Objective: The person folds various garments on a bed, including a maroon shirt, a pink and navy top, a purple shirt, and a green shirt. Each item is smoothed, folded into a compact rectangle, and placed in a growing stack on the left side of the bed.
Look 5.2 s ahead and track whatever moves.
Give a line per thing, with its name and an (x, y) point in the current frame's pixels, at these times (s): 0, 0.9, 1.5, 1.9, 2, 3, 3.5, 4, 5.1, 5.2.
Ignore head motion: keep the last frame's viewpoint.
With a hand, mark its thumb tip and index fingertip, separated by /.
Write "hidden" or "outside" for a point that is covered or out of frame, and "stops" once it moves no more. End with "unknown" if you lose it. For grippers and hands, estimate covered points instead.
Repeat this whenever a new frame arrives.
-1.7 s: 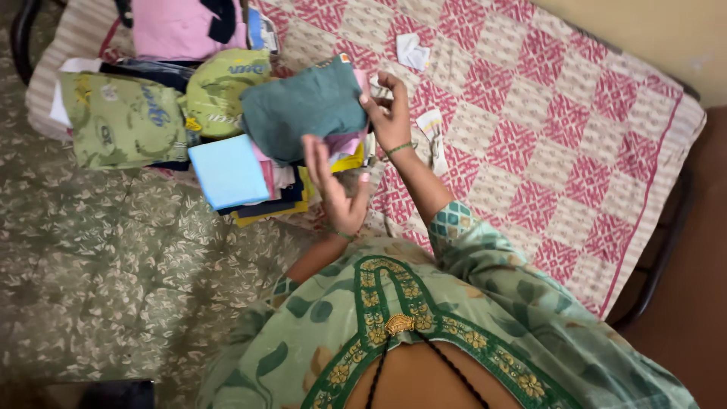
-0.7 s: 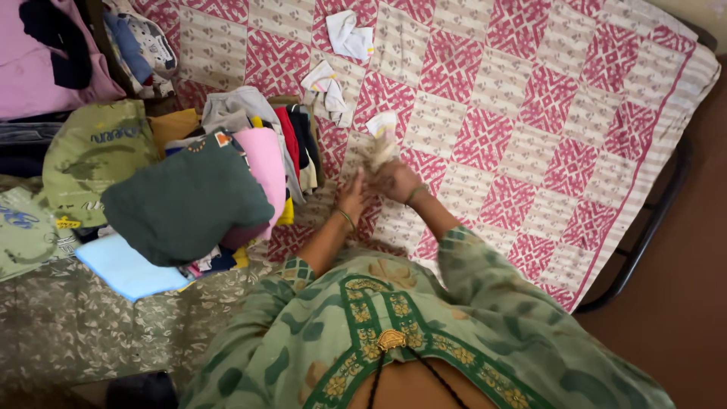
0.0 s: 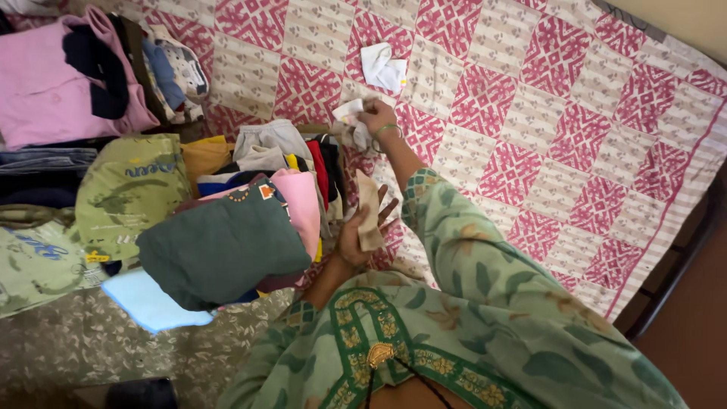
white sock with yellow and pink stripes: (367, 211) (392, 207) (368, 214) (392, 328) (384, 326) (358, 316) (364, 310) (355, 354) (368, 384) (359, 390)
white sock with yellow and pink stripes: (354, 123) (397, 192) (381, 201) (385, 261) (385, 261) (393, 220) (388, 289) (362, 319) (370, 359) (362, 366)
white sock with yellow and pink stripes: (383, 68) (385, 72) (445, 186) (448, 276) stops
left hand: (367, 207)/(378, 184) (395, 225)/(390, 190) (371, 240)/(362, 212) (380, 300)/(393, 285) (386, 311)/(391, 297) (342, 281)/(337, 284) (363, 274)/(358, 263) (359, 274)/(359, 266) (358, 295)/(369, 293) (351, 296)/(363, 293)
right hand: (356, 109)/(365, 98) (404, 85)/(410, 71) (461, 179)/(473, 176) (420, 251)/(415, 243) (395, 272)/(396, 257) (392, 240)/(392, 227) (389, 265)/(400, 260) (361, 304)/(353, 295) (386, 290)/(379, 292) (381, 314)/(373, 308)

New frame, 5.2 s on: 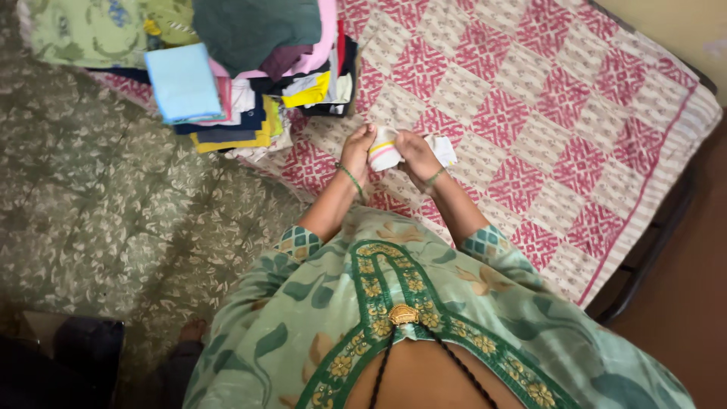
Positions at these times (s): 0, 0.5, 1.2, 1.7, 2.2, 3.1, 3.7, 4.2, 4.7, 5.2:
white sock with yellow and pink stripes: (384, 152) (375, 167) (319, 136) (304, 120) (304, 120) (304, 120) (304, 120) hidden hidden hidden
white sock with yellow and pink stripes: (384, 150) (375, 167) (319, 136) (304, 120) (304, 120) (304, 120) (304, 120) hidden hidden hidden
white sock with yellow and pink stripes: (442, 150) (442, 150) (441, 142) (380, 128) (376, 165) (336, 134) (333, 157) (229, 147) (37, 145) outside
left hand: (372, 129)/(382, 130) (351, 147)/(361, 147) (316, 131)/(312, 127) (376, 127)/(356, 108) (378, 160)/(372, 145) (324, 153)/(320, 149) (334, 132)/(353, 139) (249, 114)/(276, 110) (77, 121)/(105, 108) outside
right hand: (398, 139)/(390, 144) (391, 154)/(391, 140) (436, 178)/(429, 157) (393, 138)/(391, 118) (374, 153)/(374, 129) (342, 135)/(348, 130) (343, 180)/(348, 167) (242, 155)/(251, 151) (62, 138)/(61, 131) outside

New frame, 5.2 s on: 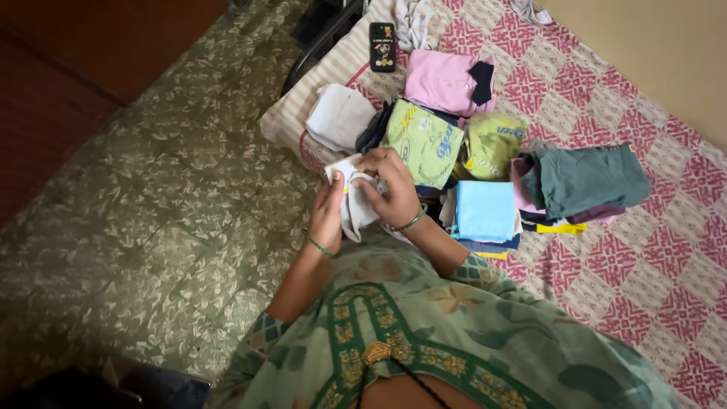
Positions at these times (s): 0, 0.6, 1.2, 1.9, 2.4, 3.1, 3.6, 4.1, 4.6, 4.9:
white sock with yellow and pink stripes: (354, 197) (370, 117) (450, 90) (439, 107) (420, 105) (416, 98) (420, 93) (423, 104) (444, 117) (443, 134)
white sock with yellow and pink stripes: (529, 11) (529, 11) (529, 11) (529, 11) (529, 11) (529, 11) (491, 23) (491, 65) (536, 75) (535, 113)
left hand: (334, 175)/(350, 168) (359, 97)/(369, 103) (446, 82)/(448, 86) (440, 109)/(441, 103) (419, 101)/(419, 97) (420, 94)/(418, 93) (422, 91)/(420, 89) (426, 98)/(420, 96) (440, 111)/(436, 111) (438, 121)/(434, 123)
right hand: (356, 183)/(360, 165) (374, 117)/(376, 102) (451, 116)/(456, 105) (474, 82)/(478, 76) (486, 71)/(494, 56) (487, 70)/(488, 60) (459, 84)/(461, 74) (448, 99)/(449, 95) (442, 139)/(460, 107) (465, 149)/(480, 144)

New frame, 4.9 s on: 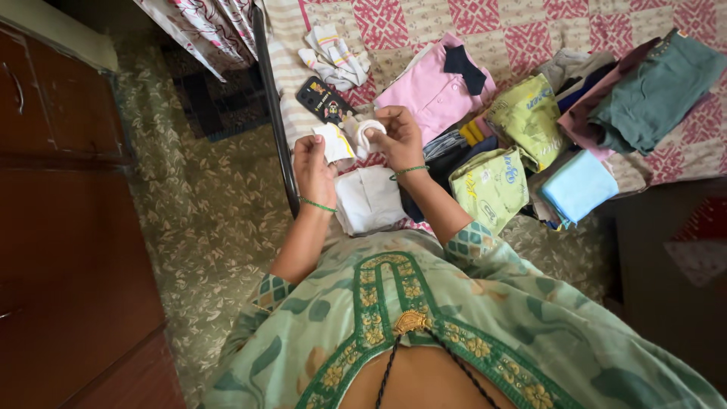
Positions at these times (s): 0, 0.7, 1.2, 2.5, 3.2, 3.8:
white sock with yellow and pink stripes: (333, 144) (379, 143) (380, 149) (361, 203) (353, 182) (351, 179)
white sock with yellow and pink stripes: (366, 135) (376, 140) (378, 143) (357, 204) (346, 182) (341, 179)
left hand: (318, 139)/(317, 141) (374, 148)/(374, 152) (356, 142)/(364, 143) (352, 190)/(354, 185) (364, 182)/(353, 168) (359, 177)/(351, 165)
right hand: (368, 132)/(377, 115) (378, 158)/(384, 136) (397, 144)/(406, 129) (364, 171)/(373, 162) (362, 198)/(354, 174) (357, 195)/(350, 170)

